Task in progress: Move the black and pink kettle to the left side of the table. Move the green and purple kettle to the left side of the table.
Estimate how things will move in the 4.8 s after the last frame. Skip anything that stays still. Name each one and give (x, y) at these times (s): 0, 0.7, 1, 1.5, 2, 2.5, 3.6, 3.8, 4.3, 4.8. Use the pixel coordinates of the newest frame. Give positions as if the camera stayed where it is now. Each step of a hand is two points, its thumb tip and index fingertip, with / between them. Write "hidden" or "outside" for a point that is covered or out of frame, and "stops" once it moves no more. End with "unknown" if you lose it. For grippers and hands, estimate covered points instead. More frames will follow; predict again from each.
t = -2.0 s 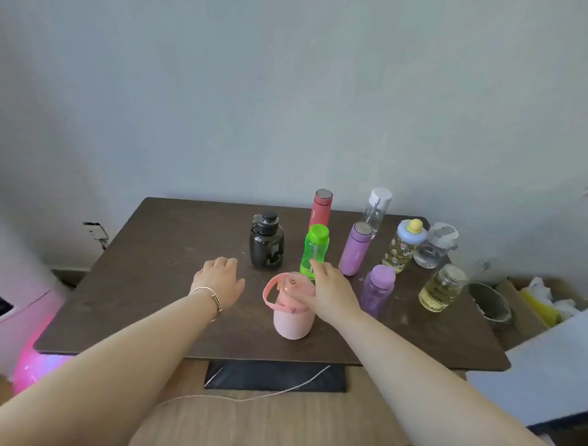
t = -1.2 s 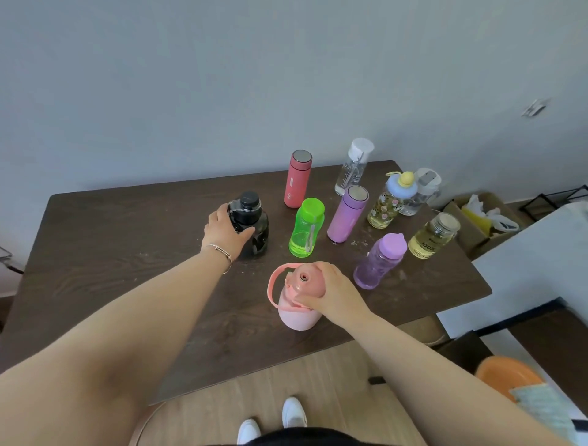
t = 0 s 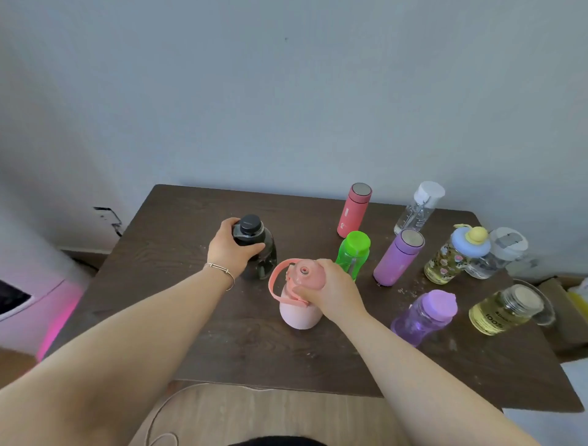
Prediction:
black water jug: (255, 247) (173, 225) (166, 207) (179, 188) (188, 188) stops
pink kettle with handle: (300, 294) (233, 247) (221, 226) (223, 191) stops
left hand: (262, 244)/(238, 221) (164, 215)/(144, 196) (154, 196)/(141, 177) (170, 175)/(158, 160) (180, 173)/(168, 158) (180, 173)/(167, 158) (206, 214)/(203, 180) (245, 232)/(244, 197) (324, 257)/(325, 220) (361, 261)/(363, 224)
right hand: (294, 290)/(311, 266) (212, 231)/(238, 224) (200, 208)/(226, 204) (207, 170)/(228, 172) (206, 173)/(226, 172) (206, 176)/(231, 169) (255, 219)/(271, 194) (291, 237)/(306, 210) (372, 274)/(391, 247) (418, 297)/(454, 281)

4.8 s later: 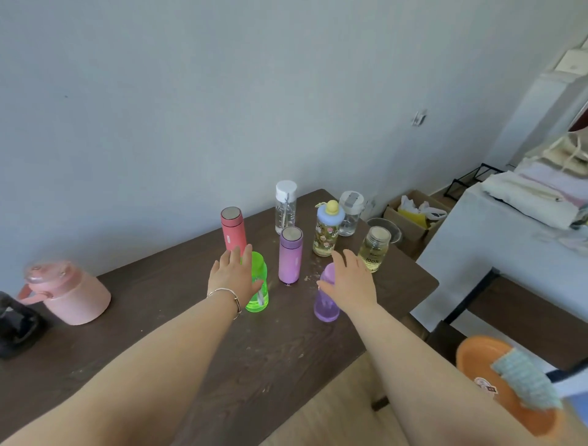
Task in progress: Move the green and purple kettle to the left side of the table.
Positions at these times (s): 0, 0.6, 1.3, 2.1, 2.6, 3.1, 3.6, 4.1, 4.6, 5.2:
green plastic bottle: (257, 282) (257, 281) (253, 281) (101, 355) outside outside outside outside stops
translucent purple bottle: (327, 295) (328, 293) (323, 289) (193, 304) (86, 337) (64, 338) stops
left hand: (262, 278)/(246, 244) (264, 283)/(251, 254) (260, 282)/(242, 253) (102, 354)/(52, 330) outside outside outside outside outside (12, 388)/outside
right hand: (319, 278)/(335, 250) (323, 291)/(337, 260) (319, 288)/(333, 256) (179, 311)/(191, 264) (54, 351)/(76, 300) (29, 349)/(53, 304) (34, 348)/(55, 306) (36, 350)/(61, 300) (47, 352)/(63, 298) (106, 343)/(117, 296)

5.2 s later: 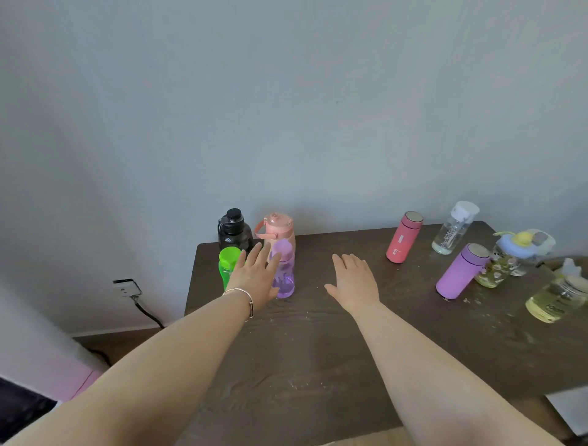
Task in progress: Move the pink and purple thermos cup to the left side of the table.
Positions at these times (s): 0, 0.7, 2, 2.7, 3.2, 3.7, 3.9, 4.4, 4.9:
pink thermos: (404, 237) (404, 237) (406, 235) (417, 244) (410, 267) (350, 286) (313, 297) (242, 313) (233, 314)
purple thermos: (462, 271) (462, 271) (459, 269) (465, 266) (461, 282) (417, 288) (385, 293) (316, 306) (292, 305)
left hand: (278, 285)/(277, 249) (411, 295)/(404, 260) (418, 233)/(399, 226) (429, 243)/(411, 229) (424, 267)/(402, 250) (365, 287)/(338, 270) (327, 296)/(302, 282) (253, 312)/(231, 293) (244, 313)/(224, 296)
right hand: (326, 281)/(338, 250) (462, 294)/(471, 268) (463, 267)/(478, 246) (467, 263)/(480, 243) (469, 282)/(476, 255) (424, 287)/(431, 257) (390, 291)/(400, 261) (316, 307)/(328, 274) (290, 306)/(298, 277)

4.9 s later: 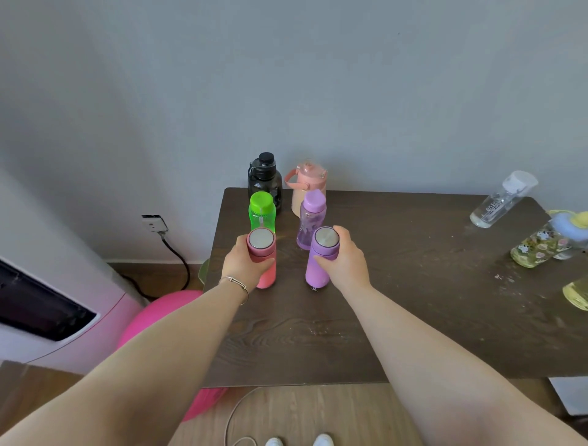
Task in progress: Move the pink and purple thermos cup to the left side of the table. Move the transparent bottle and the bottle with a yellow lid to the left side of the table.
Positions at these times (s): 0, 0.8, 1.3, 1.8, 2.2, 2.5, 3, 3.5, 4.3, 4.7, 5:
clear bottle with white cap: (503, 200) (503, 200) (503, 200) (503, 200) (503, 200) (503, 200) (503, 200) (503, 200) (503, 198) (497, 204) (485, 215)
left hand: (274, 258)/(255, 239) (275, 255)/(254, 235) (291, 255)/(281, 217) (388, 259)/(388, 218) (490, 277)/(488, 235) (532, 269)/(531, 227) (535, 231)/(538, 197) (527, 215)/(514, 192) (522, 203)/(501, 187) (518, 209)/(494, 192) (506, 221)/(483, 202)
right hand: (320, 257)/(332, 230) (312, 257)/(334, 225) (337, 264)/(351, 230) (432, 276)/(450, 245) (550, 301)/(573, 269) outside outside (564, 240)/outside (554, 235)/(580, 216) (550, 235)/(577, 218) (542, 240)/(572, 223)

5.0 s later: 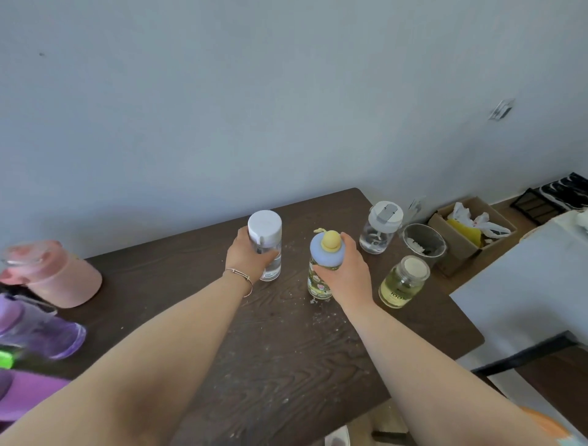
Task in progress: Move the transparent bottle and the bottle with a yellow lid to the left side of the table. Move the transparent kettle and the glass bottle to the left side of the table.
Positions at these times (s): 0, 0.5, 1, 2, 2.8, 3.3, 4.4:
clear bottle with white cap: (266, 245) (235, 312) (171, 410) outside outside outside outside
patterned bottle with yellow and blue lid: (325, 264) (316, 311) (272, 380) outside outside outside outside
left hand: (277, 251)/(254, 233) (249, 319)/(220, 297) (191, 410)/(149, 390) outside outside outside outside/(27, 414)
right hand: (313, 264)/(341, 233) (301, 314)/(330, 270) (255, 381)/(281, 320) outside/(7, 427) outside outside (142, 436)/(155, 370)

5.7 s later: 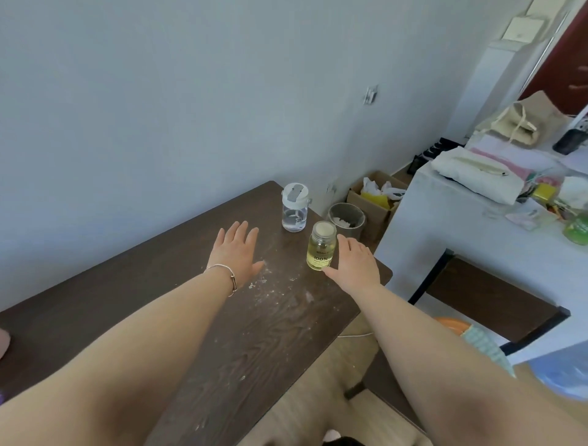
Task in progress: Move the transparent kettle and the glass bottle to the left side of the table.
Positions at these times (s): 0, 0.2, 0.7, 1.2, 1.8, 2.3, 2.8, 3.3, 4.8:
clear kettle with white and grey lid: (295, 208) (295, 208) (295, 208) (294, 206) (275, 216) (249, 257) (200, 348) outside outside
yellowish glass bottle with metal lid: (322, 246) (322, 246) (322, 246) (319, 250) (321, 251) (310, 277) (287, 313) (206, 397) outside
left hand: (263, 257)/(254, 224) (270, 242)/(260, 212) (294, 215)/(275, 195) (306, 211)/(285, 200) (288, 220)/(266, 210) (260, 267)/(237, 251) (226, 358)/(184, 350) outside outside
right hand: (321, 266)/(340, 234) (318, 253)/(337, 224) (314, 251)/(328, 220) (314, 251)/(328, 229) (312, 253)/(328, 233) (297, 281)/(320, 257) (278, 333)/(299, 294) (186, 444)/(209, 377) outside

